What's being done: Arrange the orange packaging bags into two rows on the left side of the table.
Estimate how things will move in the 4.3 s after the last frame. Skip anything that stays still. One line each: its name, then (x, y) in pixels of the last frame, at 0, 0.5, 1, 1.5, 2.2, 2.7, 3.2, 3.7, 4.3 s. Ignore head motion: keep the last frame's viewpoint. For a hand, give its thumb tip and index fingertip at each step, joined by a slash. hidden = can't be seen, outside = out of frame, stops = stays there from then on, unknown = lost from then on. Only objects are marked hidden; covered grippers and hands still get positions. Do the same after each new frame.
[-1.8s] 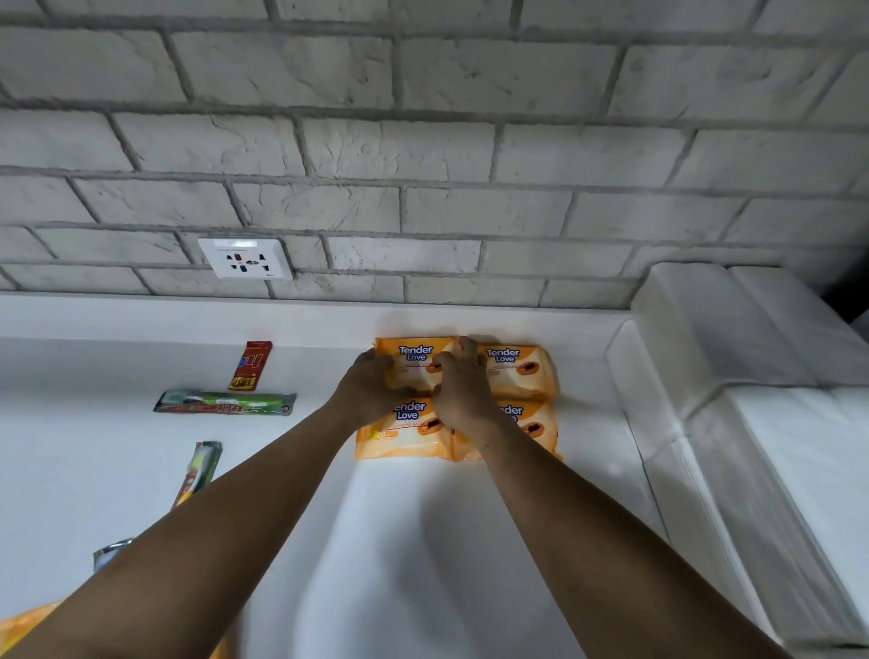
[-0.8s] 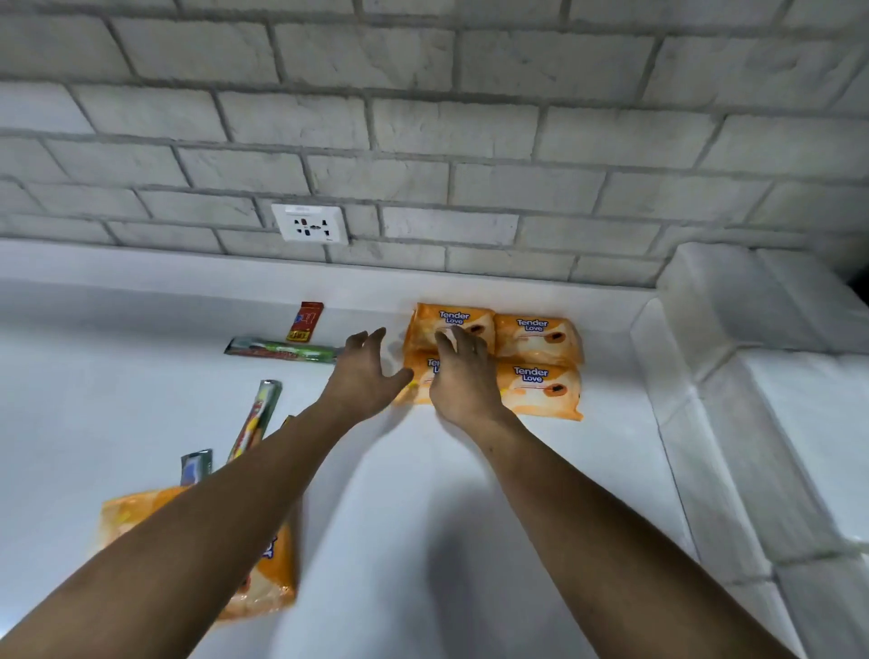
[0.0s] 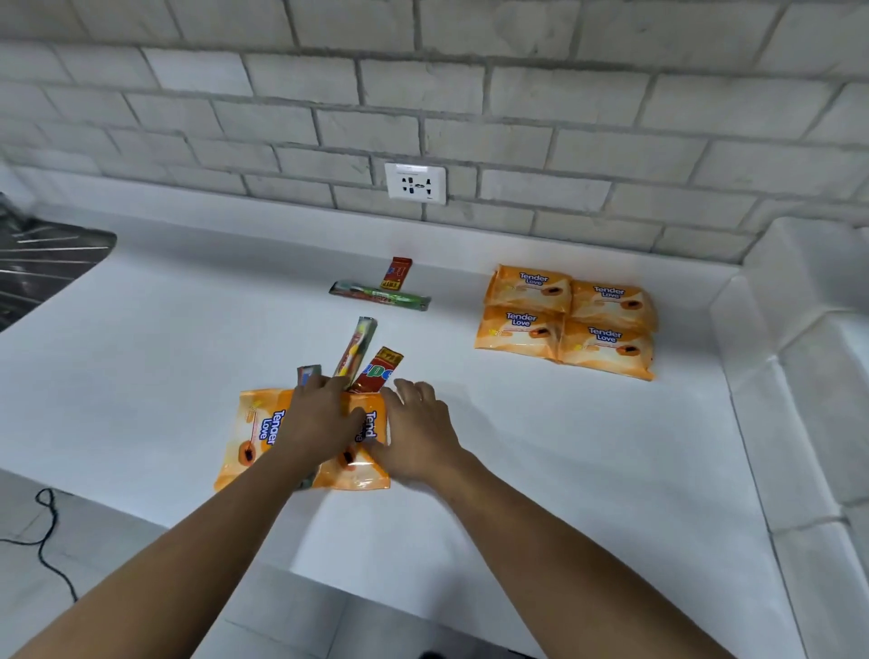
orange Tender Love wipes pack: (358, 442) (370, 442) (429, 433) (464, 426) (534, 359) (595, 338) (603, 339) (606, 340) (613, 339)
left hand: (359, 412)/(346, 382) (371, 414)/(364, 385) (411, 419)/(395, 400) (447, 420)/(430, 418) (521, 346)/(507, 342) (589, 332)/(567, 313) (600, 348)/(582, 316) (601, 349)/(588, 318) (467, 352)/(443, 310)
right hand: (361, 436)/(385, 391) (370, 468)/(384, 402) (455, 442)/(431, 410) (502, 422)/(519, 408) (584, 366)/(577, 363) (645, 348)/(638, 342) (641, 342)/(653, 335) (637, 344)/(648, 336) (511, 337)/(518, 319)

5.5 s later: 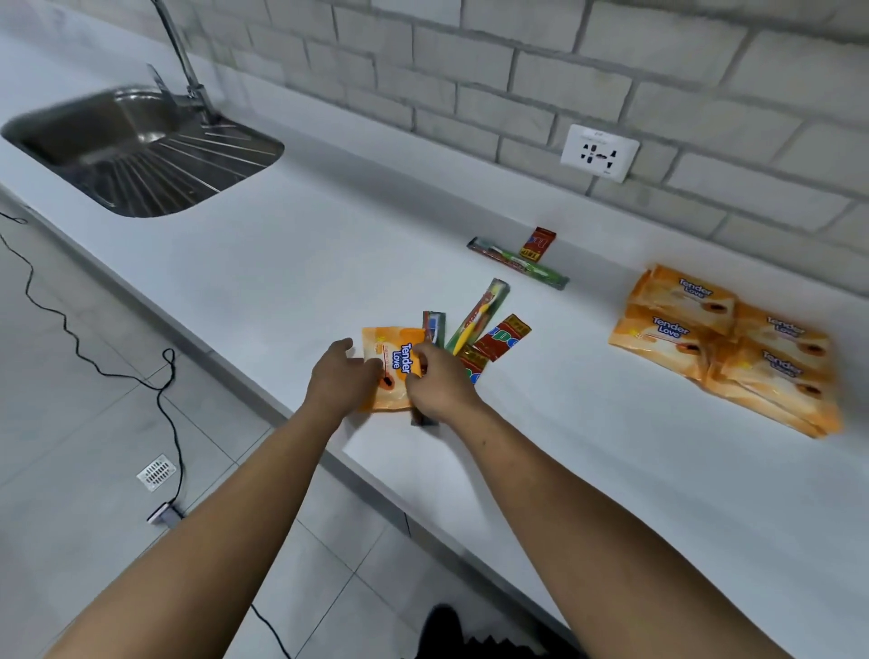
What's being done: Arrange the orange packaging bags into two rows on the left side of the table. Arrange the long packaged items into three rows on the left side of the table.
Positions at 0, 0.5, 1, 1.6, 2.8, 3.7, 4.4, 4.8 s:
orange Tender Love wipes pack: (391, 367) (396, 356) (509, 314) (649, 326) (665, 340) (678, 345) stops
left hand: (376, 362)/(347, 343) (387, 328)/(396, 339) (500, 301)/(495, 293) (638, 326)/(619, 307) (671, 352)/(669, 316) (544, 313)/(534, 272) (481, 295)/(483, 266) (515, 274)/(518, 246)
right hand: (408, 374)/(414, 346) (418, 366)/(424, 330) (534, 332)/(564, 320) (696, 343)/(712, 327) (708, 344)/(736, 328) (622, 314)/(649, 283) (506, 320)/(533, 294) (530, 273)/(552, 254)

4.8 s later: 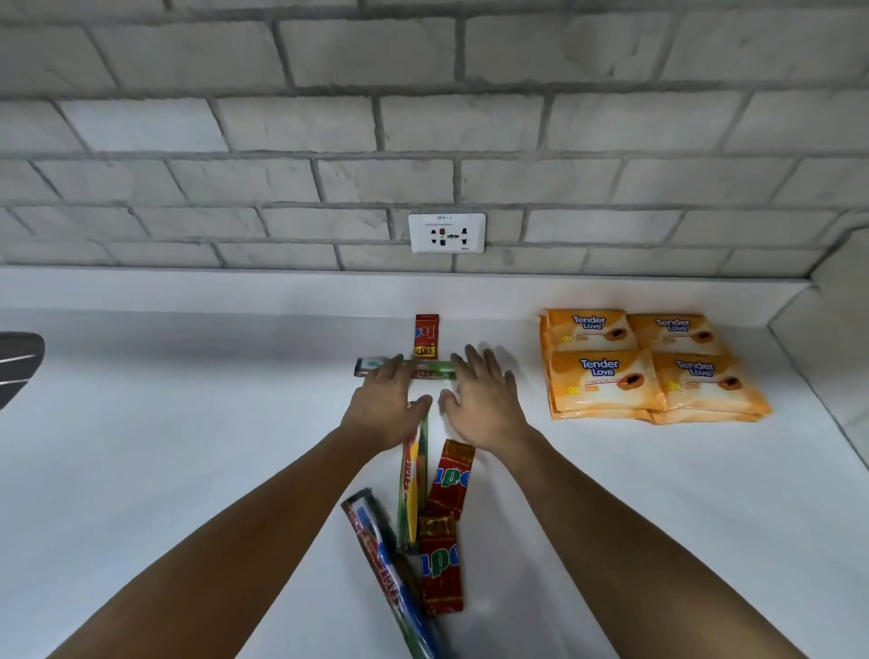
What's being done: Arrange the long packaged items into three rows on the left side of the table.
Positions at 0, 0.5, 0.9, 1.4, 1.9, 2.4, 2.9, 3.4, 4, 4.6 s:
red toothpaste sachet: (426, 336) (426, 336) (437, 343) (455, 335) (466, 337) (466, 328) stops
red toothpaste sachet: (451, 478) (451, 478) (451, 478) (451, 478) (451, 478) (451, 478) (451, 478) (451, 477) (475, 450) (483, 397)
packaged green toothbrush: (410, 368) (406, 364) (414, 366) (419, 377) (408, 376) (409, 375) (411, 374) (386, 393) (368, 387) (368, 387)
left hand: (429, 396)/(415, 358) (444, 378)/(429, 355) (438, 372)/(440, 358) (427, 378)/(430, 369) (462, 361)/(462, 339) (470, 360)/(462, 331) (466, 370)/(462, 337) (416, 410)/(421, 378) (439, 448)/(439, 428) (475, 431)/(465, 397)
right hand: (444, 388)/(454, 353) (447, 364)/(446, 342) (458, 373)/(452, 349) (471, 363)/(469, 344) (486, 368)/(484, 352) (480, 358)/(489, 336) (476, 363)/(485, 332) (450, 447)/(455, 405) (479, 455)/(483, 431) (503, 428)/(505, 391)

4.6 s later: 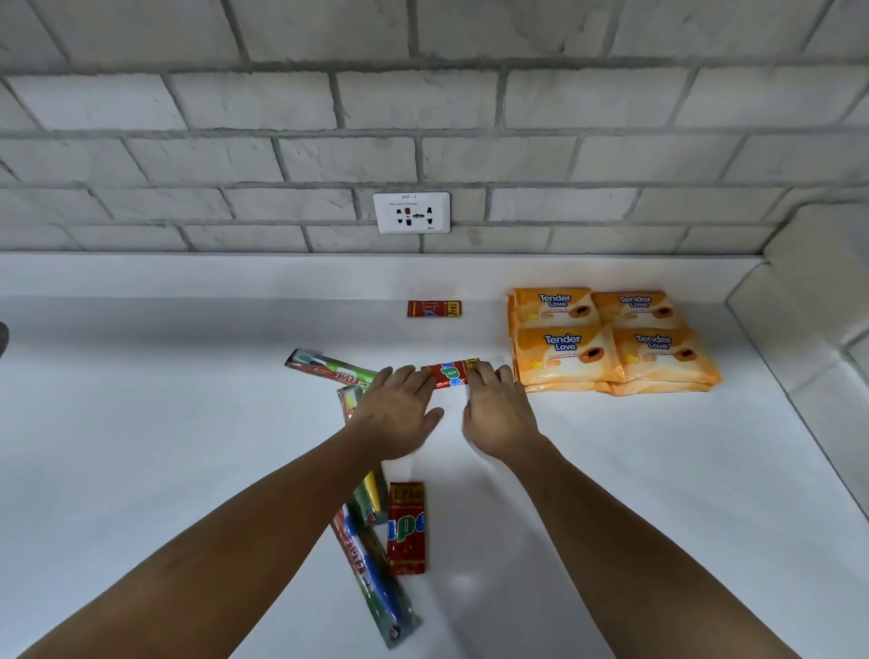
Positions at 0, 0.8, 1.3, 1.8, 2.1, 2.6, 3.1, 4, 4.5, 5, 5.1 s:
red toothpaste sachet: (449, 374) (432, 332) stops
red toothpaste sachet: (406, 527) (406, 527) (406, 527) (406, 527) (406, 527) (406, 527) (406, 527) (430, 450) (449, 398) (443, 357) (440, 355)
left hand: (440, 406)/(432, 375) (418, 355)/(408, 329) (419, 352)/(410, 325) (422, 350)/(411, 324) (423, 350)/(412, 324) (409, 368)/(397, 333) (397, 456)/(389, 415) (425, 441)/(404, 444) (436, 419)/(435, 398) (430, 385)/(430, 361) (427, 384)/(426, 358)
right hand: (468, 403)/(471, 368) (445, 366)/(451, 335) (444, 358)/(451, 326) (444, 358)/(452, 327) (444, 359)/(451, 327) (438, 391)/(445, 355) (399, 494)/(410, 423) (445, 463)/(441, 454) (470, 411)/(461, 391) (456, 382)/(452, 356) (450, 382)/(448, 356)

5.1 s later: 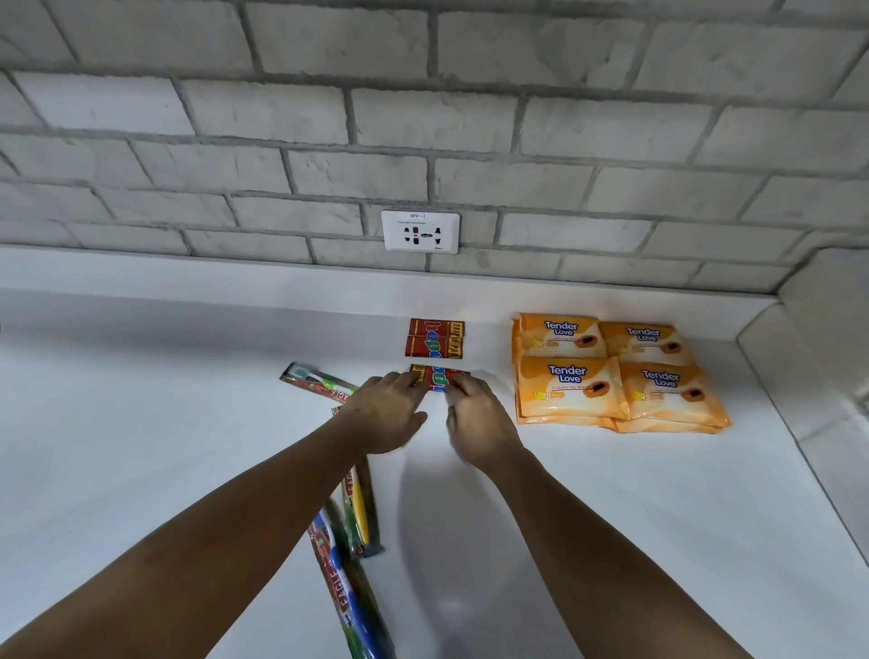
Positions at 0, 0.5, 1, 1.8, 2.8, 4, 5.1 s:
left hand: (424, 410)/(425, 381) (425, 404)/(425, 367) (425, 403)/(421, 366) (427, 403)/(419, 371) (426, 402)/(426, 363) (426, 404)/(425, 367) (417, 406)/(414, 366)

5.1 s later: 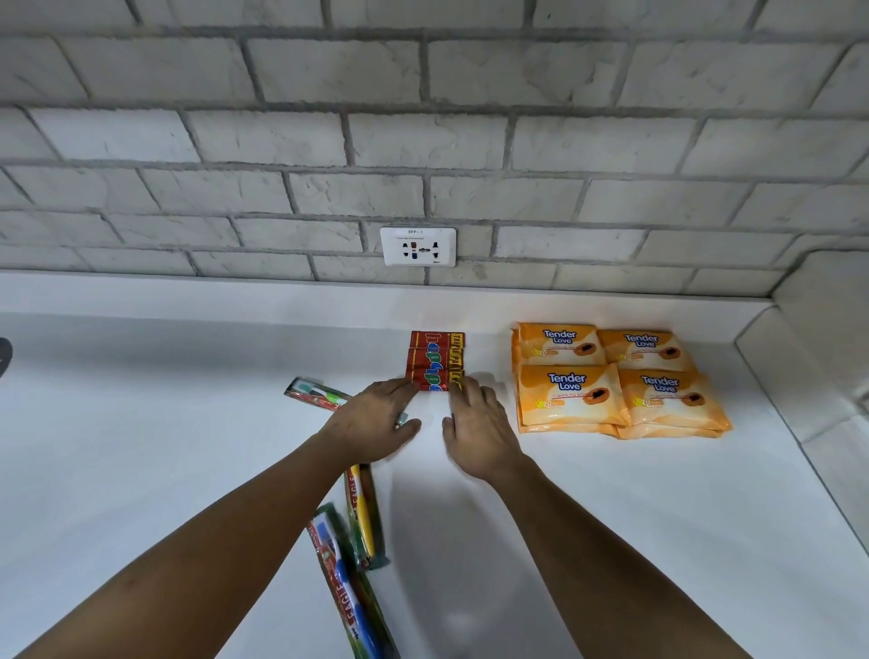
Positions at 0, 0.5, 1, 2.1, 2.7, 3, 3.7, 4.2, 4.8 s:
packaged green toothbrush: (327, 398) (327, 398) (327, 398) (316, 379) (322, 357) (327, 346) (334, 333) stops
packaged yellow toothbrush: (363, 511) (363, 511) (363, 511) (363, 511) (363, 511) (363, 511) (363, 511) (362, 493) (326, 406)
left hand: (420, 418)/(415, 377) (397, 438)/(392, 393) (350, 471)/(342, 425) (300, 412)/(293, 383) (314, 378)/(304, 362) (319, 370)/(307, 353) (327, 358)/(313, 342) (327, 434)/(344, 416) (302, 431)/(313, 399)
right hand: (444, 416)/(451, 382) (438, 433)/(447, 394) (386, 470)/(393, 430) (350, 416)/(352, 390) (355, 393)/(359, 375) (357, 385)/(364, 371) (363, 371)/(368, 350) (331, 437)/(351, 433) (327, 419)/(331, 404)

